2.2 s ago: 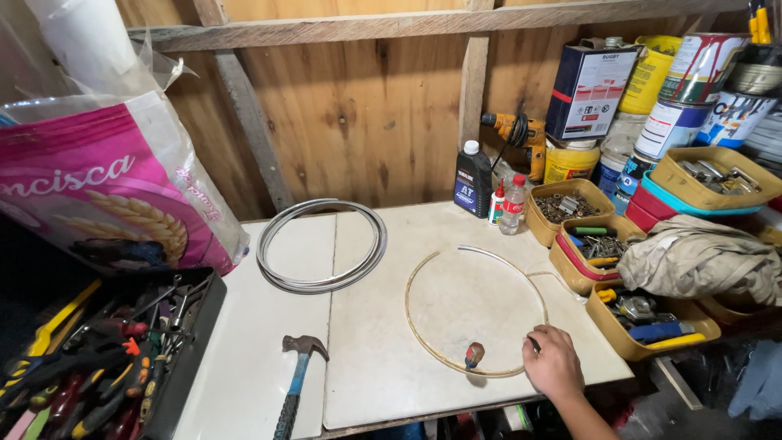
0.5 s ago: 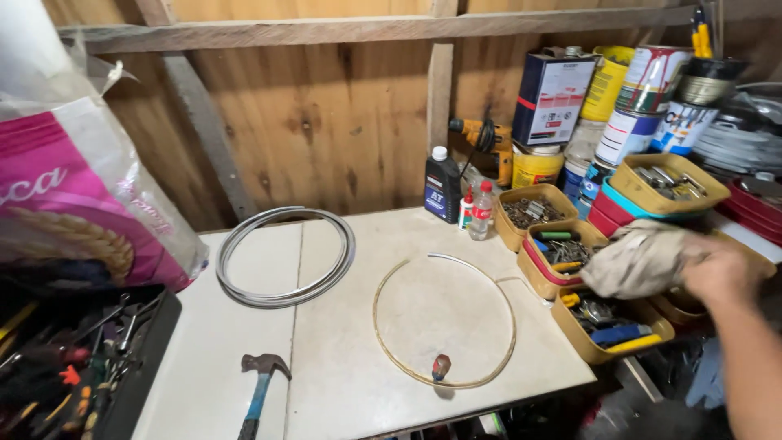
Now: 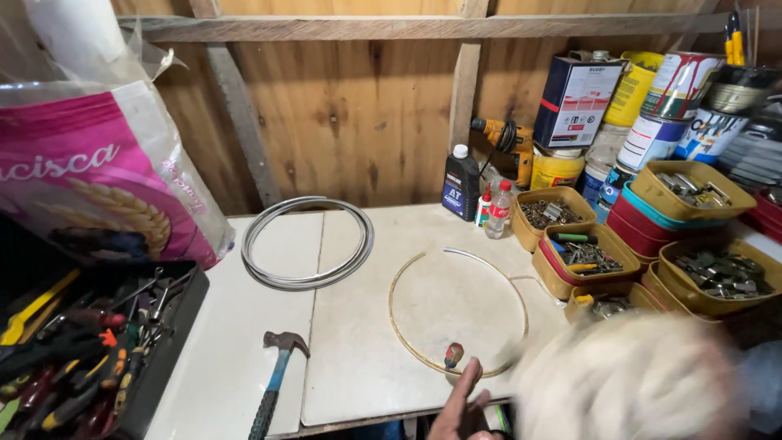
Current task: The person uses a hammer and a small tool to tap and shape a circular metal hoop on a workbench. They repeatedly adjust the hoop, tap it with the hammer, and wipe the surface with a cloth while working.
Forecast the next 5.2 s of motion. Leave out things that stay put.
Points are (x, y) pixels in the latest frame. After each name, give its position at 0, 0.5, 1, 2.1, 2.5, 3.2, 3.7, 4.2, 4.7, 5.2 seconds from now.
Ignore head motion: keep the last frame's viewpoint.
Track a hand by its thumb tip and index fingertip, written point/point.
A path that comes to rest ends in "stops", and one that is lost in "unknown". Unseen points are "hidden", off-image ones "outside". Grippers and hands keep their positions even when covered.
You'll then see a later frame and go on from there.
gold open metal hoop: (458, 312) (458, 312) (458, 309) (513, 238) (497, 246) (410, 306) stops
beige cloth rag: (617, 376) (386, 426) (349, 348) (500, 356) (475, 358) (229, 335) stops
blue-handled claw hammer: (276, 375) (276, 375) (276, 375) (276, 375) (276, 375) (284, 366) (348, 369) (356, 381) (353, 379) (368, 382)
stubby red-handled screwdriver: (453, 356) (453, 356) (453, 356) (552, 252) (530, 256) (395, 351) (400, 349) (401, 350) (402, 352) (407, 340)
left hand: (494, 433)/(474, 364) (385, 424)/(377, 413) (351, 334)/(289, 312) (510, 347)/(508, 330) (451, 349)/(449, 318) (289, 397)/(273, 374) (342, 386)/(342, 366) (355, 399)/(350, 374) (351, 399)/(349, 368) (363, 416)/(359, 381)
right hand: (581, 378)/(595, 388) (443, 409)/(399, 399) (472, 377)/(470, 362) (553, 301)/(556, 296) (537, 307)/(537, 301) (416, 374)/(415, 368) (391, 359)/(393, 342) (398, 358)/(398, 341) (396, 363)/(398, 337) (412, 337)/(408, 324)

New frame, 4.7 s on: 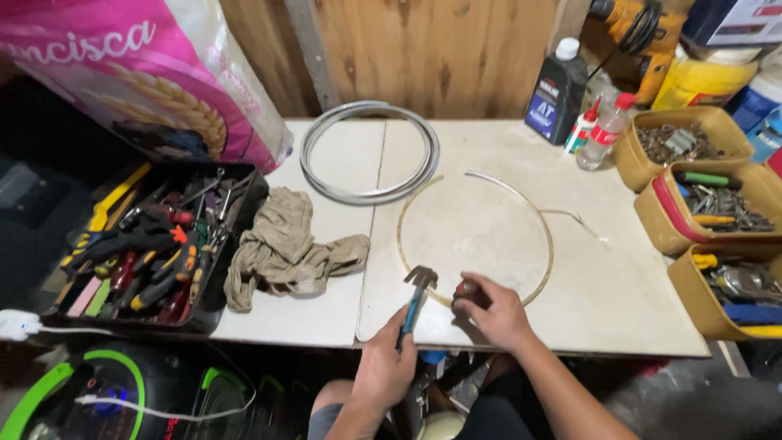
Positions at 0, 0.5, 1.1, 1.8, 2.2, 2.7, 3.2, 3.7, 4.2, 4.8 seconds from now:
blue-handled claw hammer: (411, 313) (425, 317) (423, 317) (449, 307) (453, 311) (434, 303) (429, 311) stops
stubby red-handled screwdriver: (466, 291) (473, 281) (471, 287) (470, 295) (469, 292) (467, 289) (470, 293) (469, 290) (458, 289) (485, 289)
left hand: (408, 336)/(408, 303) (419, 352)/(417, 317) (420, 353)/(417, 318) (441, 359)/(440, 311) (441, 363)/(444, 319) (433, 346)/(430, 306) (425, 355)/(421, 318) stops
right hand: (458, 303)/(463, 276) (480, 280)/(476, 264) (465, 300)/(465, 279) (457, 311)/(457, 295) (461, 305)/(462, 298) (462, 304)/(462, 286) (464, 306)/(463, 286) (469, 300)/(465, 280) (452, 300)/(450, 280) (483, 299)/(481, 280)

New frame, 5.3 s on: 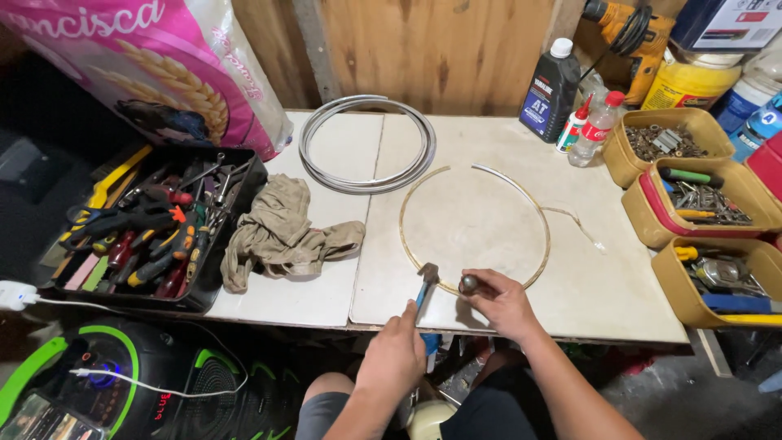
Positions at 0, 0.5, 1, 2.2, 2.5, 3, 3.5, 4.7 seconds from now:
blue-handled claw hammer: (420, 298) (452, 290) (462, 283) (432, 299) (432, 297) (431, 299) (471, 299) (377, 298)
stubby red-handled screwdriver: (468, 285) (470, 281) (476, 277) (490, 270) (482, 279) (478, 279) (477, 280) (484, 276)
left hand: (417, 333)/(412, 303) (443, 332)/(443, 292) (448, 333)/(453, 288) (427, 337)/(423, 302) (428, 337)/(424, 302) (427, 338)/(424, 302) (460, 347)/(463, 303) (373, 311)/(361, 295)
right hand: (466, 298)/(464, 273) (461, 297)/(460, 279) (465, 291)/(465, 277) (482, 281)/(486, 261) (473, 293)/(476, 272) (474, 292)/(471, 271) (474, 299)/(472, 280) (481, 285)/(481, 265)

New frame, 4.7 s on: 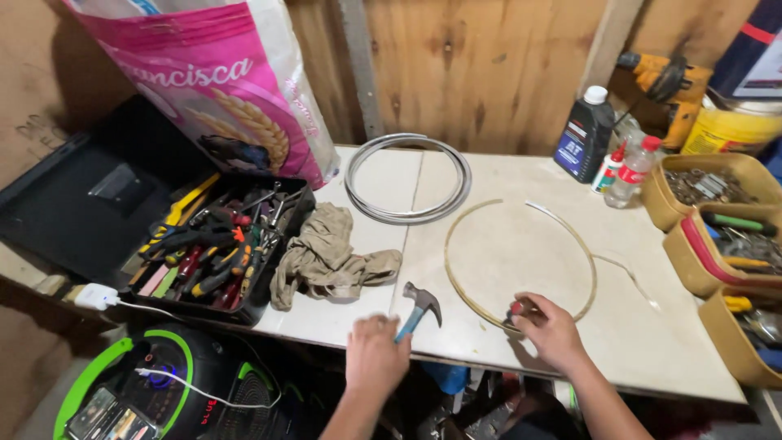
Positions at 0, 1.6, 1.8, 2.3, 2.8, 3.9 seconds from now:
gold open metal hoop: (520, 266) (528, 252) (524, 247) (527, 252) (526, 245) (539, 247)
beige cloth rag: (328, 258) (324, 232) (297, 284) (255, 281) (325, 249) (325, 249)
blue-handled claw hammer: (409, 325) (411, 333) (411, 333) (411, 333) (407, 331) (359, 309)
left hand: (407, 336)/(396, 319) (309, 221)/(304, 229) (278, 261)/(277, 272) (212, 250)/(230, 232) (402, 351)/(384, 332) (502, 316)/(504, 304)
right hand: (515, 319)/(515, 299) (517, 331)/(528, 311) (516, 320)/(527, 302) (517, 320)/(525, 302) (524, 310)/(531, 300) (586, 321)/(606, 339)

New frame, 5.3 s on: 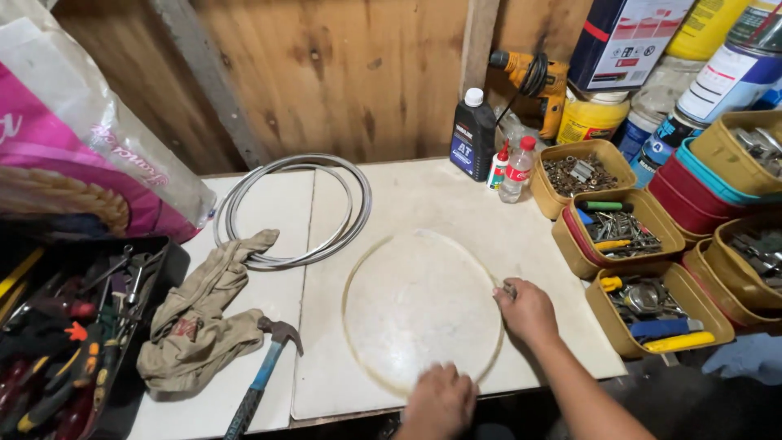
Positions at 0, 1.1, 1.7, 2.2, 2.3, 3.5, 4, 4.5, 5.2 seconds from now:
gold open metal hoop: (423, 314) (391, 352) (398, 352) (431, 325) (432, 311) (429, 323) (445, 323) (422, 304) (438, 314)
left hand: (477, 385)/(464, 389) (412, 275)/(410, 279) (413, 275)/(411, 277) (367, 274)/(360, 279) (360, 292)/(352, 295) (400, 411)/(406, 397) (392, 410)/(404, 399) (361, 362)/(360, 348) (400, 383)/(389, 353)
right hand: (497, 292)/(504, 285) (466, 319)/(466, 322) (474, 320)/(474, 313) (523, 366)/(526, 352) (502, 376)/(503, 363) (471, 394)/(470, 389) (489, 377)/(487, 374) (494, 380)/(493, 364) (462, 375)/(461, 366)

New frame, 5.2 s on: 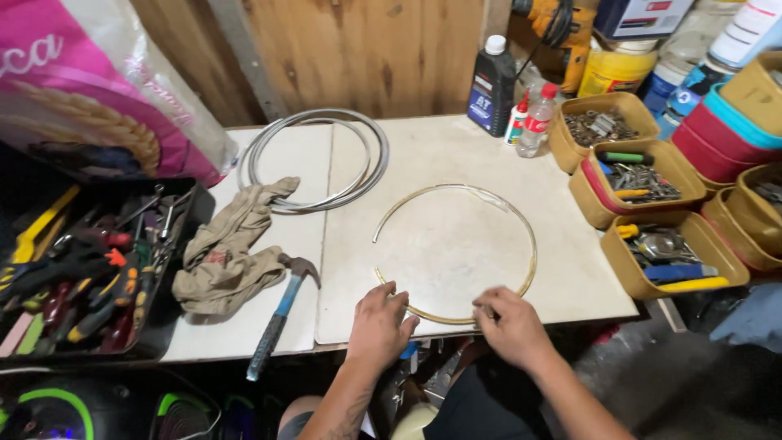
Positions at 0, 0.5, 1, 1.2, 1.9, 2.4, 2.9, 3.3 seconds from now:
gold open metal hoop: (455, 254) (441, 272) (441, 318) (454, 318) (589, 366) (608, 368) (584, 366) (581, 370)
left hand: (416, 319)/(405, 292) (405, 340)/(393, 328) (392, 404)/(403, 392) (406, 409)/(410, 395) (412, 432)/(413, 407) outside outside (348, 417)/(336, 390)
right hand: (477, 311)/(475, 304) (523, 281)/(542, 277) (525, 329)/(527, 337) (542, 319)/(541, 324) outside outside outside outside

